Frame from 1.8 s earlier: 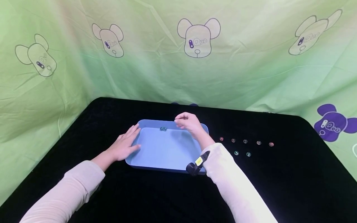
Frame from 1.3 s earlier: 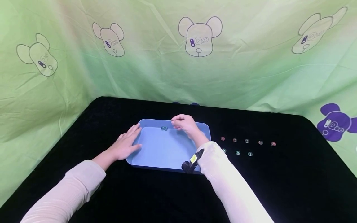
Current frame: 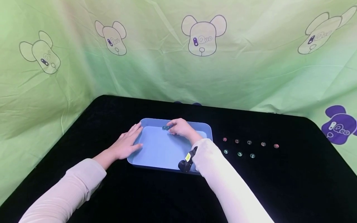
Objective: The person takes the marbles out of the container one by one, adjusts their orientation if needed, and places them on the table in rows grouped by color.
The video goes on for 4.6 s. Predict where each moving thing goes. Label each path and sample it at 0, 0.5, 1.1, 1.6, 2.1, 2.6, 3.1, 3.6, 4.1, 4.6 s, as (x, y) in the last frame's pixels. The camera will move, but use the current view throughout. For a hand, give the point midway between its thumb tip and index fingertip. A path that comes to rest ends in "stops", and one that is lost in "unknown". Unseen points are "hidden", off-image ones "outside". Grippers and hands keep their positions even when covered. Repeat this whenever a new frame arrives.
green glass marble: (168, 128) (167, 128) (167, 130) (167, 131) (169, 133) (171, 132) (174, 129) (177, 130) (184, 134) (192, 138)
right hand: (177, 129) (177, 129) (178, 131) (177, 132) (179, 133) (182, 132) (184, 129) (186, 129) (194, 134) (201, 138)

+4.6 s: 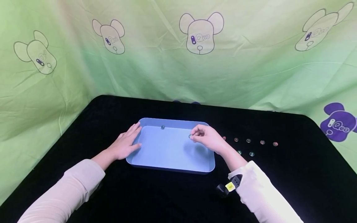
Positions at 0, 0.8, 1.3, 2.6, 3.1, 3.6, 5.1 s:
green glass marble: (190, 137) (203, 143) (211, 146) (235, 156) (243, 159) (250, 161) (268, 157)
right hand: (200, 137) (212, 144) (220, 145) (245, 155) (253, 158) (261, 161) (277, 157)

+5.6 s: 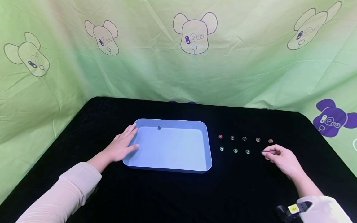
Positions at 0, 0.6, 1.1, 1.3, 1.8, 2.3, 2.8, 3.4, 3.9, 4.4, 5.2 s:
right hand: (273, 152) (271, 151) (272, 152) (272, 152) (276, 155) (271, 157) (260, 155) (247, 153) (240, 149) (230, 146) (215, 134)

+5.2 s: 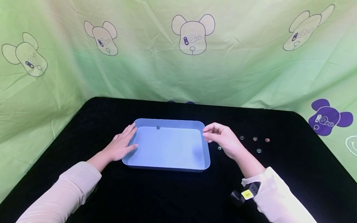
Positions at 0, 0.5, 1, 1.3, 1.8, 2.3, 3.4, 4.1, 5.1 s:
right hand: (213, 133) (205, 130) (196, 125) (191, 122) (185, 121) (180, 119) (171, 119) (168, 125) (168, 127)

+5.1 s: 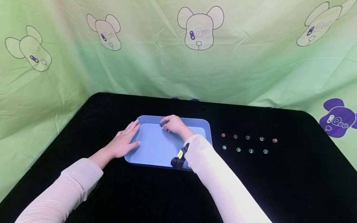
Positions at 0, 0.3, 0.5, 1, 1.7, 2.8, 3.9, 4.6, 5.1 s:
green glass marble: (162, 125) (162, 126) (163, 126) (164, 129) (167, 127) (173, 125) (183, 130) (192, 134) (204, 136)
right hand: (172, 126) (172, 126) (173, 127) (174, 129) (176, 125) (182, 123) (192, 130) (202, 135) (214, 136)

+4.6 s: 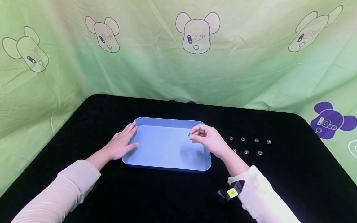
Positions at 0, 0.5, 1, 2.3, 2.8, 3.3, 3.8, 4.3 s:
green glass marble: (190, 135) (201, 137) (216, 142) (250, 153) (262, 155) (269, 155) (271, 153) hidden
right hand: (199, 136) (210, 137) (226, 143) (261, 153) (271, 154) (278, 154) (280, 153) unknown

